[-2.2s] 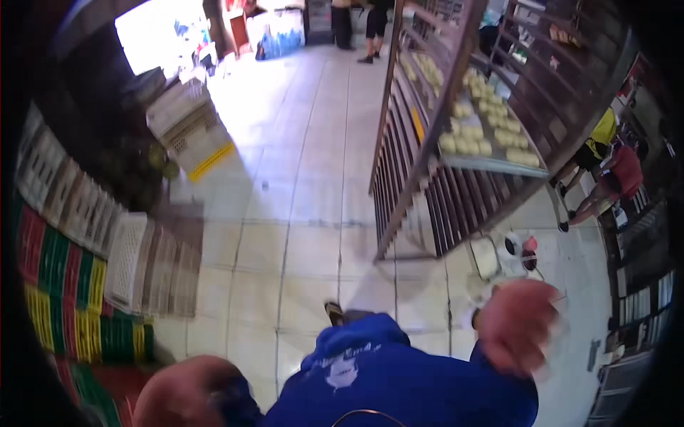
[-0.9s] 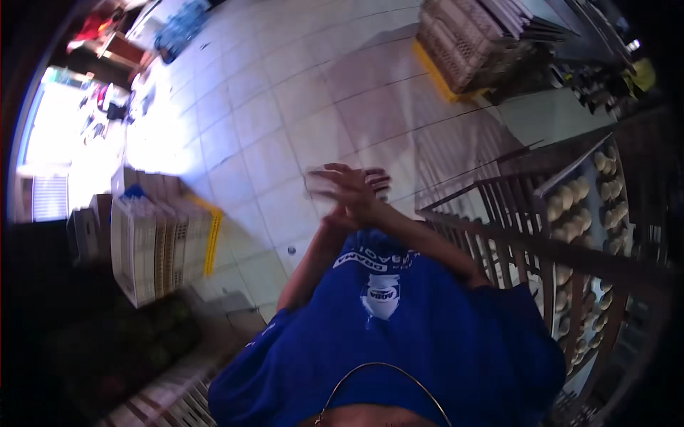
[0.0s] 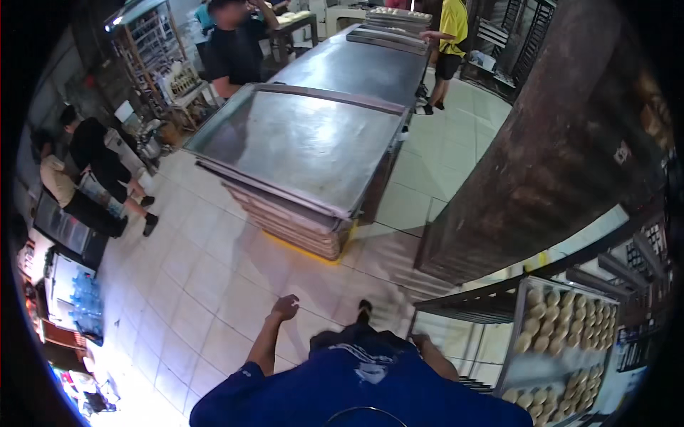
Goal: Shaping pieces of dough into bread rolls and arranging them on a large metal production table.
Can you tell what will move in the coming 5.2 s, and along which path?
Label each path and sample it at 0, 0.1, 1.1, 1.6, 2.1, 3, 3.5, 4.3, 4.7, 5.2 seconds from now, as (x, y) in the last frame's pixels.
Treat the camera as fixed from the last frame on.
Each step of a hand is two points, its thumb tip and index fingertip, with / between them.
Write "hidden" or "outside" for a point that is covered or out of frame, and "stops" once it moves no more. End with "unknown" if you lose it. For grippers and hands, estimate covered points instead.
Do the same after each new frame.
left hand: (302, 304)/(303, 301) (310, 306)/(312, 304) (395, 227)/(392, 238) (410, 205)/(408, 209) (417, 216)/(416, 216) (457, 192)/(454, 196) (367, 123)/(353, 119) (417, 87)/(411, 80) (383, 150)/(377, 161) (378, 147)/(370, 152)
right hand: (405, 341)/(409, 343) (418, 318)/(419, 321) (426, 150)/(426, 149) (399, 123)/(390, 119) (393, 135)/(381, 131) (429, 153)/(424, 158) (406, 90)/(405, 82) (419, 78)/(416, 75) (398, 83)/(394, 77) (402, 85)/(397, 79)

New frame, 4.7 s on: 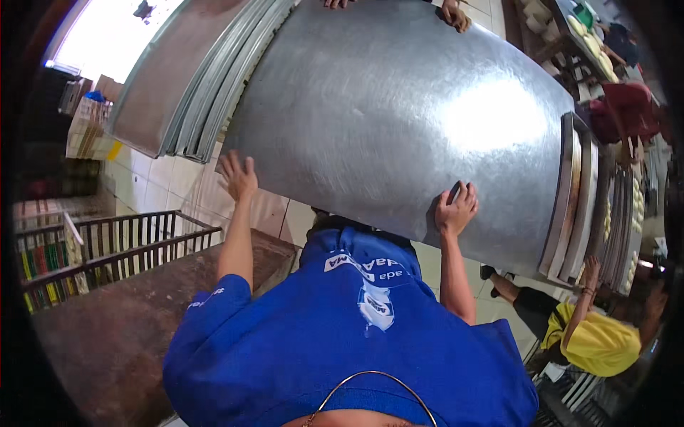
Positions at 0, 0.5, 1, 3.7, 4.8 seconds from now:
left hand: (253, 159)/(235, 153) (262, 153)/(248, 143) (255, 149)/(240, 140) stops

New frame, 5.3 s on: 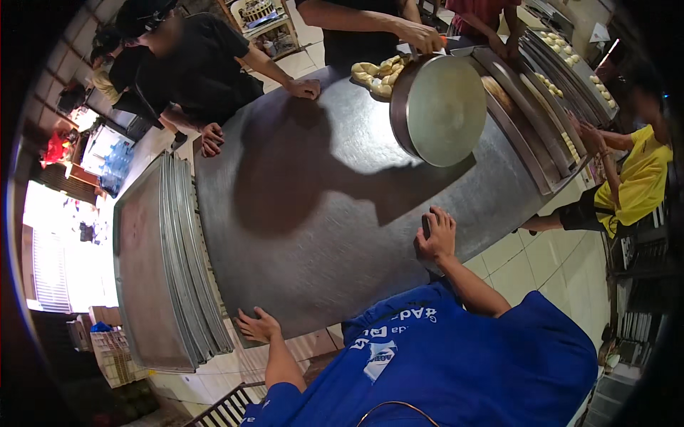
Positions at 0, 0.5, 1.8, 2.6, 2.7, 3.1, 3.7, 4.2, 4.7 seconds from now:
dough piece shaped into a roll: hidden hidden hidden (387, 228) (374, 256) (387, 254) (398, 256) (395, 257) (393, 255)
dough piece shaped into a roll: hidden hidden hidden hidden hidden (336, 275) (306, 282) (305, 280) (299, 279)
left hand: (255, 310)/(239, 311) (253, 313)/(238, 314) (251, 315)/(237, 316) (298, 281)/(284, 275) (347, 271)/(338, 257) (347, 277)/(338, 268) (306, 282)/(304, 279) (309, 279)/(304, 279) (308, 279)/(296, 268)
right hand: (421, 230)/(426, 214) (422, 233)/(427, 218) (427, 134)/(440, 132) (391, 226)/(387, 223) (376, 254)/(370, 251) (383, 248)/(379, 244) (393, 256)/(399, 252) stops

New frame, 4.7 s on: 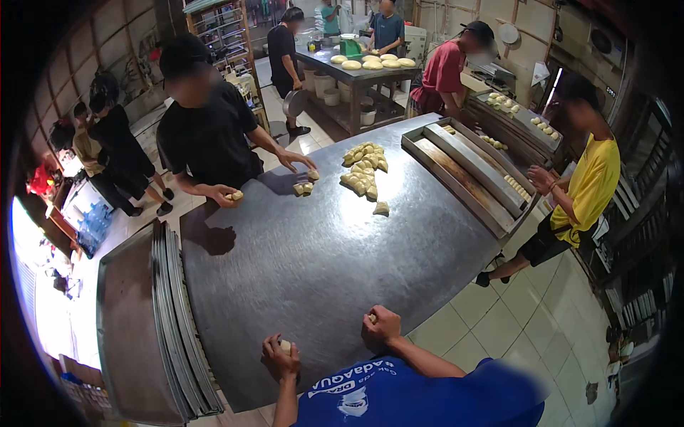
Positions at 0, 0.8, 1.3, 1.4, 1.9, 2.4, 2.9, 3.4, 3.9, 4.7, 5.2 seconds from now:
dough piece shaped into a roll: (371, 318) (370, 322) hidden hidden hidden hidden hidden hidden hidden (342, 323) (345, 320)
dough piece shaped into a roll: (285, 347) (294, 350) (295, 354) (295, 353) (294, 349) (294, 345) (299, 344) (299, 327) (311, 329) (334, 332) (336, 330)
left hand: (294, 347)/(282, 338) (299, 347)/(296, 345) (301, 352)/(296, 348) (297, 355)/(293, 350) (304, 346)/(304, 342) (298, 344)/(296, 338) (301, 342)/(300, 339) (301, 329)/(298, 327) (294, 324)/(294, 323) (340, 339)/(331, 318) (309, 347)/(300, 340)
right hand: (368, 318)/(374, 318) (363, 320)/(368, 315) (363, 329)/(365, 322) (371, 329)/(372, 322) (364, 315)/(365, 311) (375, 306)/(374, 301) (372, 299)/(372, 296) (367, 289)/(367, 285) (372, 284)/(373, 282) (346, 332)/(342, 313) (365, 206)/(371, 195)

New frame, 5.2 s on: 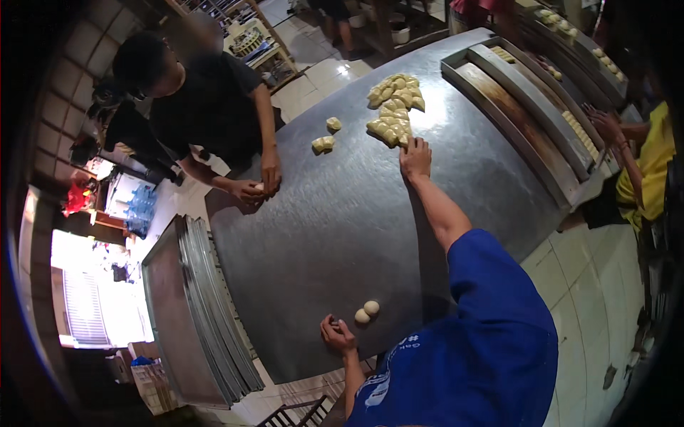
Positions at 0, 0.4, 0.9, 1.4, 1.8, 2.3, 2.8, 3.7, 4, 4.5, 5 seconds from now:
dough piece shaped into a roll: (423, 175) (429, 179) (326, 329) (318, 323) (314, 326) (309, 329) (313, 333) (340, 327) (350, 324) stops
dough piece shaped into a roll: hidden hidden hidden (399, 280) (417, 264) (415, 275) (410, 275) (360, 315) stops
clump of cut dough: hidden hidden hidden hidden hidden hidden (397, 154) (397, 154) (393, 155) (362, 217) (362, 217)
left hand: (340, 321)/(331, 314) (326, 309)/(325, 305) (336, 320)/(330, 311) (330, 313)/(323, 310) (303, 312)/(300, 308) (318, 321)/(315, 318) (320, 325)/(318, 324) (372, 315)/(357, 298) (326, 351)/(320, 349) (326, 349)/(320, 349) (318, 322)/(314, 320)
right hand: (402, 152)/(409, 139) (427, 178)/(431, 178) (398, 301)/(405, 284) (402, 267)/(405, 266) (420, 247)/(423, 248) (423, 260)/(425, 259) (415, 264)/(416, 262) (406, 167)/(425, 149) (390, 145)/(401, 145) (392, 251)/(394, 230) (389, 239)/(394, 238)

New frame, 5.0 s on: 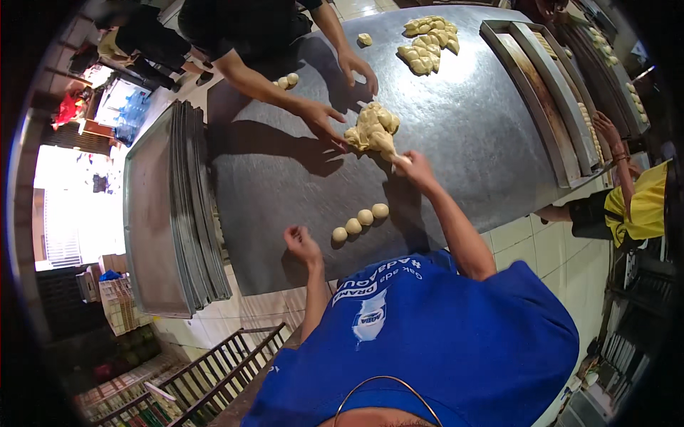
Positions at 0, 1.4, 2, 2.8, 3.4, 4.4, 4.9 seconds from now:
dough piece shaped into a roll: (400, 160) (412, 183) (419, 188) (390, 187) (367, 187) (367, 187) hidden
dough piece shaped into a roll: hidden (299, 228) (302, 245) (354, 187) stops
small dough lump: hidden (385, 122) (385, 122) (383, 133) (417, 155) (398, 156) (396, 173)
elongated dough piece: hidden hidden hidden (336, 122) (297, 203) (255, 249) (295, 202)
left hand: (302, 231)/(298, 229) (306, 222)/(300, 222) (310, 243)/(304, 236) (344, 121)/(322, 140) (296, 216)/(296, 211) (264, 253)/(260, 244) (379, 205)/(377, 195)
right hand: (394, 159)/(398, 161) (410, 180)/(414, 178) (417, 189)/(419, 179) (385, 138)/(385, 127) (418, 166)/(417, 151) (403, 148)/(394, 145) (413, 168)/(405, 154)

